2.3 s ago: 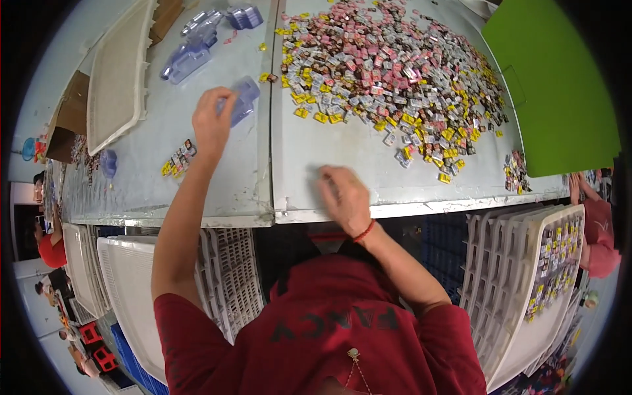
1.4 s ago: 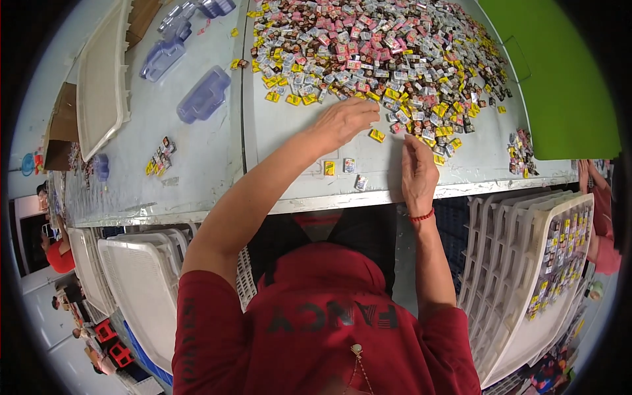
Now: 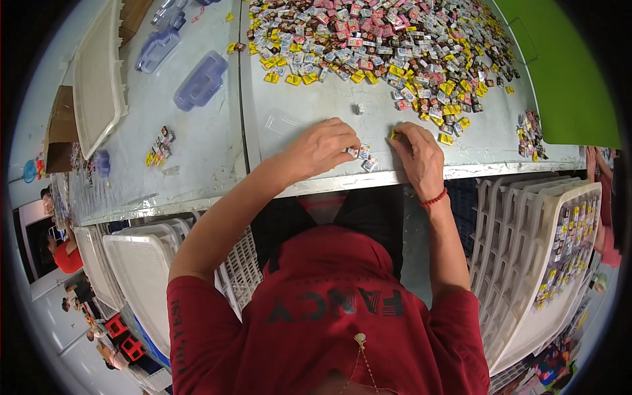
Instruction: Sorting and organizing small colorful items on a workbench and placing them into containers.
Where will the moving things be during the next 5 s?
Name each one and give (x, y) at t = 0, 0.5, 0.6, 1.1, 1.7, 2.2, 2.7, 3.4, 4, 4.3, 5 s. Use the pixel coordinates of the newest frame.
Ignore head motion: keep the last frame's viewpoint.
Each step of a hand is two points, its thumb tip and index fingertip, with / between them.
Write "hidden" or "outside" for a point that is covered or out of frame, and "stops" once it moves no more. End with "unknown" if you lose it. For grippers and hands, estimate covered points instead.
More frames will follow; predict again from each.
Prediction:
yellow mini packet: (394, 135) (395, 133) (394, 129) (305, 135) (299, 126) stops
yellow mini packet: (330, 157) (330, 157) (330, 157) (330, 157) (330, 157) (330, 157) (348, 151) (373, 142) (309, 130) (315, 112) (318, 119)
white and blue mini packet: (364, 152) (331, 126) (325, 121) (272, 128) (279, 125) (285, 123) stops
white and blue mini packet: (353, 152) hidden hidden hidden hidden hidden (276, 126) stops
silver mini packet: (369, 164) (369, 164) (369, 164) (369, 164) (369, 164) (368, 154) (367, 146) (389, 133) (406, 123) stops
left hand: (350, 156)/(354, 146) (366, 151)/(368, 142) (337, 130)/(338, 120) (285, 130)/(287, 120) (294, 141)/(294, 125) (291, 152)/(280, 119) (338, 171)/(346, 159) (367, 161)/(373, 148) (310, 134)/(309, 124) (316, 126)/(314, 117) (319, 130)/(314, 125)
right hand: (394, 140)/(398, 130) (398, 140)/(403, 127) (395, 138)/(399, 125) (311, 139)/(308, 126) (307, 134)/(306, 123) (365, 128)/(361, 111) (371, 151)/(373, 135) (403, 106)/(409, 103) (328, 118)/(327, 109) (329, 121)/(328, 111) (333, 125)/(332, 114)

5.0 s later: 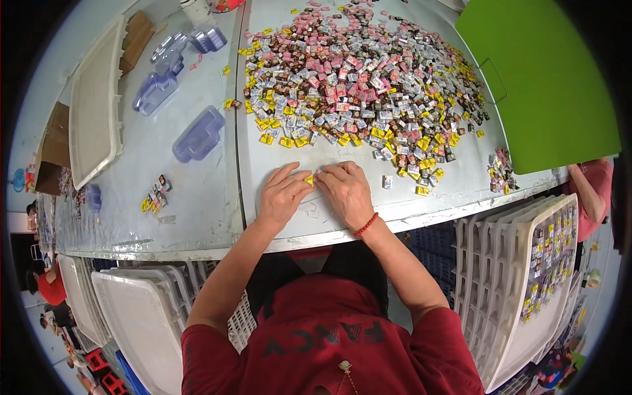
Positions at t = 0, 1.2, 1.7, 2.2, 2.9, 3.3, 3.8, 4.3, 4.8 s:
brown mini packet: hidden hidden hidden (266, 212) (265, 208) (320, 176) (312, 167) (311, 172) (310, 177)
brown mini packet: hidden hidden (314, 102) (355, 200) (351, 194) (360, 187) (331, 166) (315, 172) (318, 181)
left hand: (309, 189)/(304, 184) (283, 94)/(283, 87) (280, 89)/(278, 84) (264, 206)/(262, 203) (275, 212)/(267, 206) (325, 180)/(319, 174) (317, 177)/(314, 172) (310, 181)/(309, 175) (305, 185)/(307, 176)
right hand: (322, 183)/(321, 174) (293, 95)/(291, 90) (314, 108)/(310, 91) (357, 196)/(354, 184) (353, 199)/(354, 186) (359, 192)/(363, 181) (334, 172)/(335, 161) (322, 177)/(321, 169) (334, 194)/(337, 170)

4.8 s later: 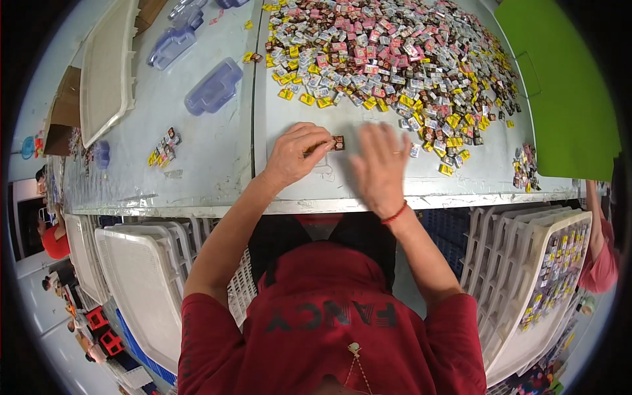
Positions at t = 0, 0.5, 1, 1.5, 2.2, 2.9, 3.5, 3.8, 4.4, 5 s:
silver mini packet: (415, 150) (415, 150) (398, 156) (386, 160) (370, 166) (370, 166) (370, 166) (370, 166) (370, 166) hidden
yellow mini packet: hidden hidden hidden (373, 117) (384, 131) (390, 138) (390, 139) (390, 138) (387, 141) (341, 162)
brown mini packet: hidden hidden hidden hidden hidden hidden (368, 116) (370, 115) (342, 137) (310, 164)
left hand: (325, 145)/(328, 137) (378, 152)/(382, 141) (387, 169)/(388, 150) (373, 173)/(371, 161) (370, 116)/(371, 109) (377, 96)/(380, 93) (360, 115)/(356, 111) (360, 123)/(360, 111) (379, 126)/(379, 117) (307, 169)/(305, 159)
right hand: (354, 159)/(361, 134) (417, 157)/(422, 144) (424, 153)/(426, 143) (380, 124)/(379, 115) (385, 135)/(388, 125) (391, 144)/(395, 133) (390, 143)/(394, 132) (390, 142)/(395, 132) (389, 143)/(393, 132) (344, 168)/(344, 156)

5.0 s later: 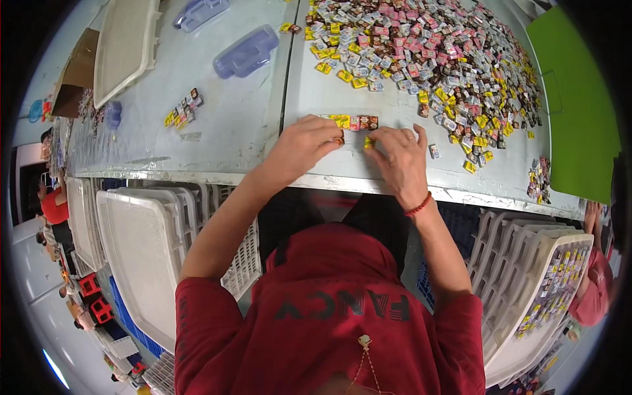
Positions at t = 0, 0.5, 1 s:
yellow mini packet: (369, 143) (350, 135) hidden
left hand: (336, 145)/(334, 135) (340, 141)/(343, 133) (340, 163)/(345, 133)
right hand: (372, 150)/(373, 138) (356, 141)/(358, 134) (360, 143)/(357, 134)

